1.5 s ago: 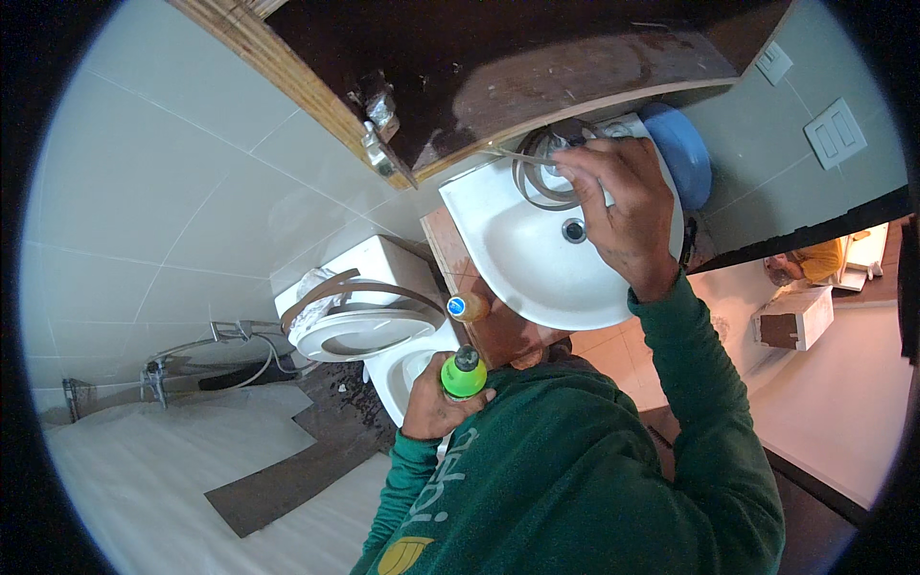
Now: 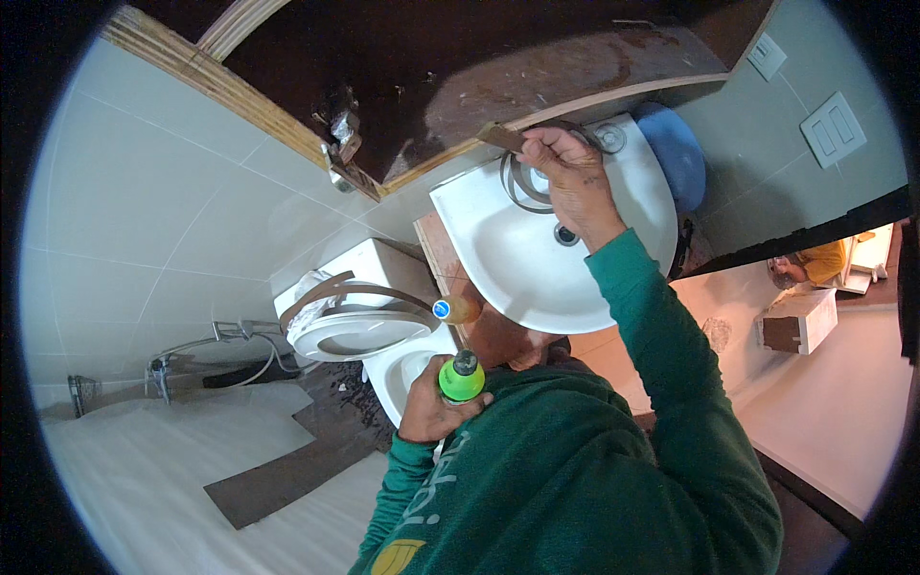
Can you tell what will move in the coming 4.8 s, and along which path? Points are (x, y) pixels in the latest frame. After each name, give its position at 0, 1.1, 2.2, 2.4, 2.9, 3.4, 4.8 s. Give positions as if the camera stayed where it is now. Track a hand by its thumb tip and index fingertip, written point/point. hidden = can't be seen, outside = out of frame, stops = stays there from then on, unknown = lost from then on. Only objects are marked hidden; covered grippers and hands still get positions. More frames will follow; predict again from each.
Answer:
glue bottle with green cap: (461, 379) (460, 378) (415, 382) (411, 383) (417, 381) (434, 380) (446, 376)
short brown edge-banding strip: (515, 141) (491, 204) (456, 186) (470, 174) (515, 156) (548, 144) (571, 137)
left hand: (488, 399)/(462, 368) (487, 398)/(460, 366) (439, 405)/(419, 371) (436, 405)/(416, 371) (444, 403)/(422, 368) (464, 399)/(438, 365) (476, 396)/(449, 362)
right hand: (523, 145)/(517, 139) (498, 217)/(509, 200) (468, 199)/(469, 191) (485, 189)/(485, 181) (526, 168)/(527, 160) (553, 152)/(561, 147) (573, 144)/(583, 139)

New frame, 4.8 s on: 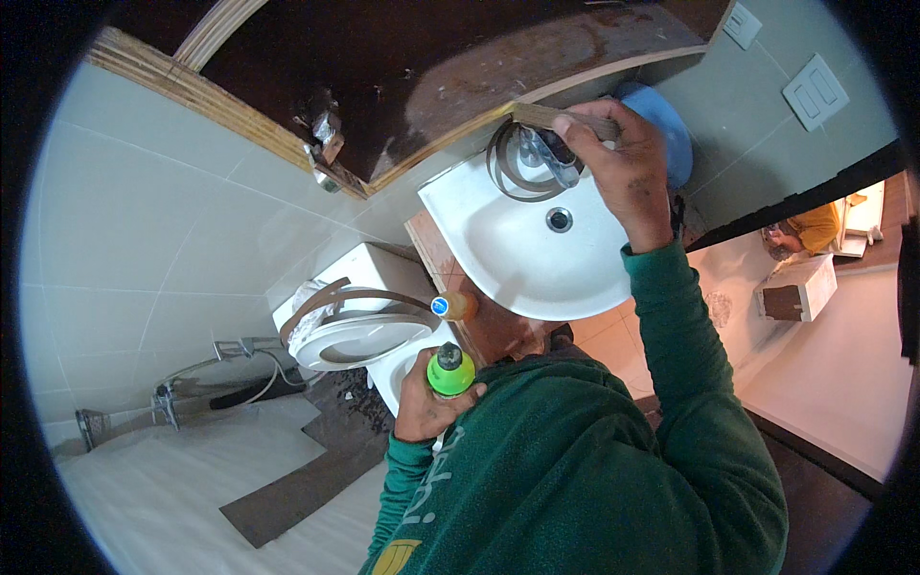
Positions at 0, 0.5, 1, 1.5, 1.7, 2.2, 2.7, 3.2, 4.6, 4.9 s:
glue bottle with green cap: (450, 372) (446, 372) (448, 371) (443, 372) (441, 372) (404, 374) (398, 373) (402, 357) (389, 361) (394, 368)
short brown edge-banding strip: (553, 119) (571, 110) (574, 104) (629, 99) (532, 164) (405, 181) (413, 210) (437, 239) (396, 211) (373, 202)
left hand: (483, 390)/(452, 358) (480, 389)/(449, 360) (482, 388)/(451, 358) (475, 389)/(443, 356) (470, 389)/(437, 354) (431, 394)/(405, 362) (423, 395)/(398, 361) (425, 383)/(407, 350) (416, 383)/(392, 346) (425, 390)/(398, 354)
right hand: (556, 126)/(565, 120) (577, 116)/(586, 112) (580, 115)/(589, 107) (625, 112)/(639, 112) (545, 193)/(542, 187) (417, 208)/(416, 202) (421, 233)/(421, 231) (444, 266)/(449, 264) (428, 239)/(401, 226) (409, 221)/(374, 206)

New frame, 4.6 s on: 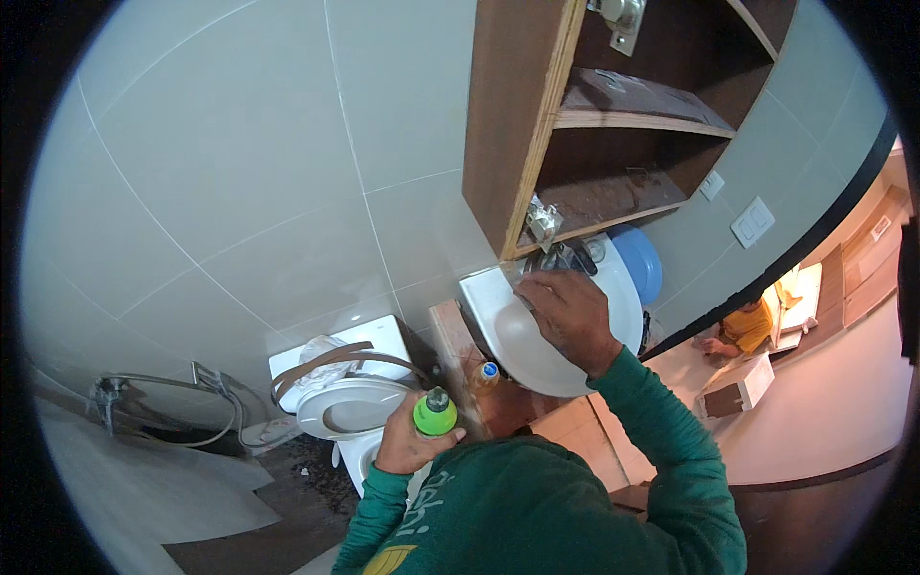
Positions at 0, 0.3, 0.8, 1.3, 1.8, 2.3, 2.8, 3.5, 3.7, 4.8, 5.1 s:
short brown edge-banding strip: (515, 279) (519, 265) (522, 243) (548, 213) (554, 207) (590, 126) (621, 178) (618, 148) (582, 149) (602, 209) (565, 226)
right hand: (530, 304)/(522, 289) (536, 285)/(526, 267) (537, 265)/(530, 244) (572, 234)/(560, 215) (573, 220)/(561, 200) (613, 150)/(602, 117) (622, 188)/(623, 176) (633, 150)/(622, 149) (597, 151)/(589, 158) (600, 228)/(618, 212) (569, 228)/(568, 215)

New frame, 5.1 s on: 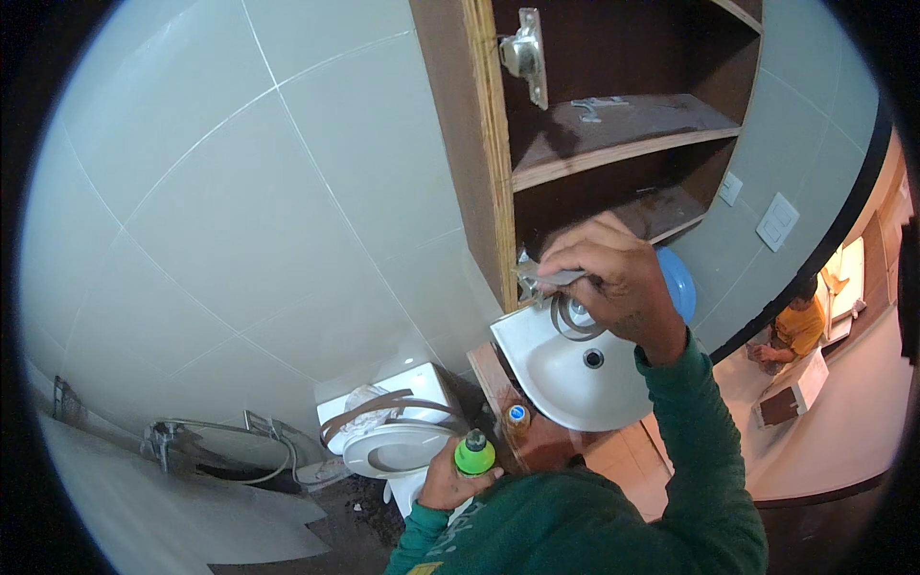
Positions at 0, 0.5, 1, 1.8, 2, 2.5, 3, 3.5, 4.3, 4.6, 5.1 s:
glue bottle with green cap: (474, 456) (474, 453) (471, 448) (464, 441) stops
short brown edge-banding strip: (553, 277) (533, 223) (630, 184) (502, 0) (505, 10) outside outside outside (539, 0) (521, 5) outside
left hand: (499, 473)/(478, 447) (500, 470)/(476, 442) (498, 466)/(472, 440) (488, 460)/(464, 428) (493, 460)/(470, 429) (484, 462)/(466, 429) (486, 458)/(468, 428) stops
right hand: (557, 279)/(554, 267) (536, 233)/(541, 217) (635, 193)/(644, 169) outside (531, 6)/outside outside outside outside outside (556, 3)/outside outside

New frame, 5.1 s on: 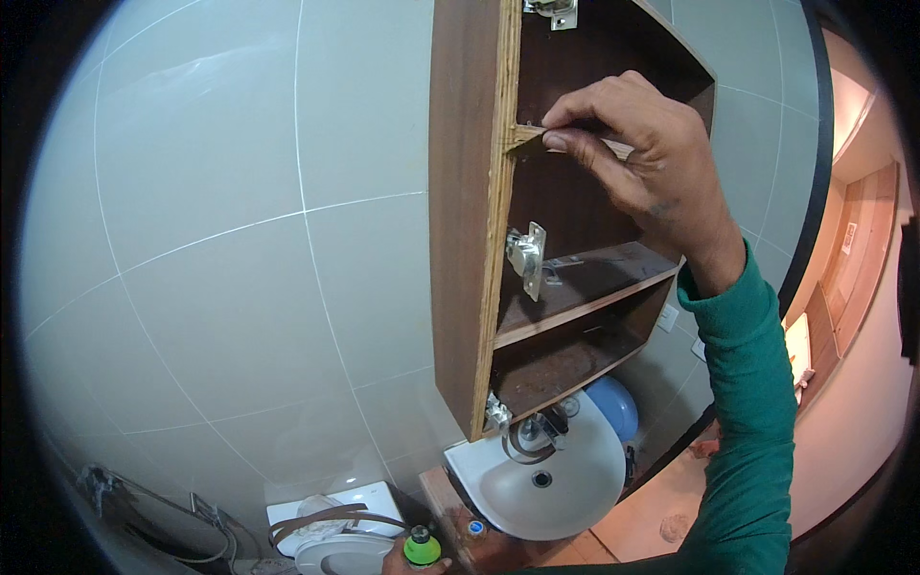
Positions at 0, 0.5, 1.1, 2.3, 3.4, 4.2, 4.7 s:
glue bottle with green cap: (421, 549) (421, 550) (426, 550) (426, 550) (426, 551) (429, 530) (429, 542)
short brown edge-banding strip: (538, 142) (594, 140) (547, 197) (573, 170) (564, 145) (559, 199) (500, 243)
right hand: (555, 141)/(558, 125) (603, 131)/(607, 122) (560, 214)/(577, 205) (591, 185)/(605, 171) (582, 146)/(587, 147) (586, 218)/(588, 178) (521, 246)/(516, 228)

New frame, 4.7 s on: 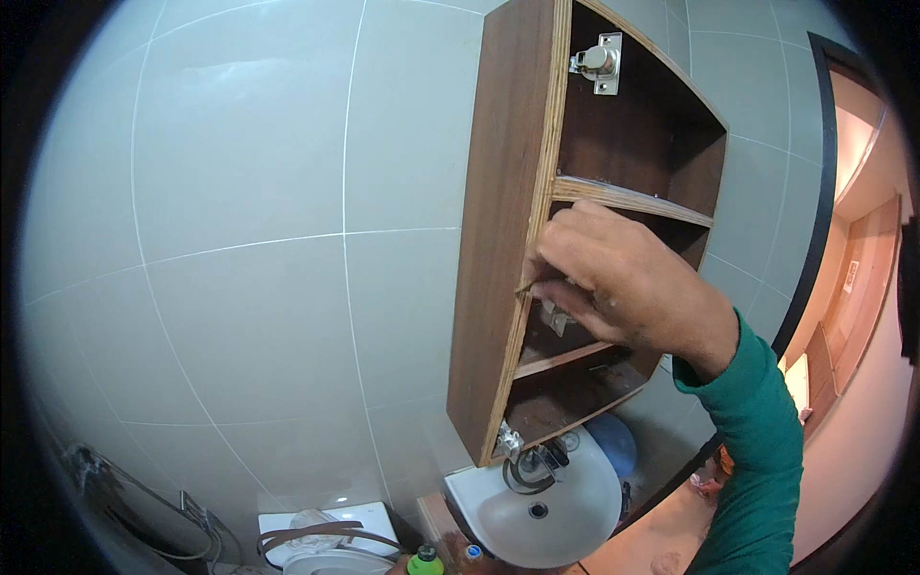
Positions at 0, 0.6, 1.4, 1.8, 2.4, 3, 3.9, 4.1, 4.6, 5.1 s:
glue bottle with green cap: (424, 563) (417, 563) hidden hidden hidden hidden hidden hidden outside (640, 539)
short brown edge-banding strip: (535, 283) (564, 135) (665, 200) (638, 79) (570, 36) outside (607, 20) (681, 69) (756, 327) (654, 471)
left hand: outside/(427, 561) outside/(417, 558) outside/(418, 560) (439, 574)/(420, 552) (449, 574)/(430, 553) (443, 573)/(424, 549) (444, 574)/(428, 553) (438, 574)/(418, 552) outside/(448, 569) (668, 546)/(643, 509)
right hand: (552, 287)/(550, 271) (581, 144)/(591, 128) (669, 188)/(683, 192) (660, 90)/(661, 55) (570, 41)/(573, 30) outside (619, 15)/(631, 21) (694, 72)/(699, 73) (768, 337)/(764, 325) (663, 492)/(661, 475)

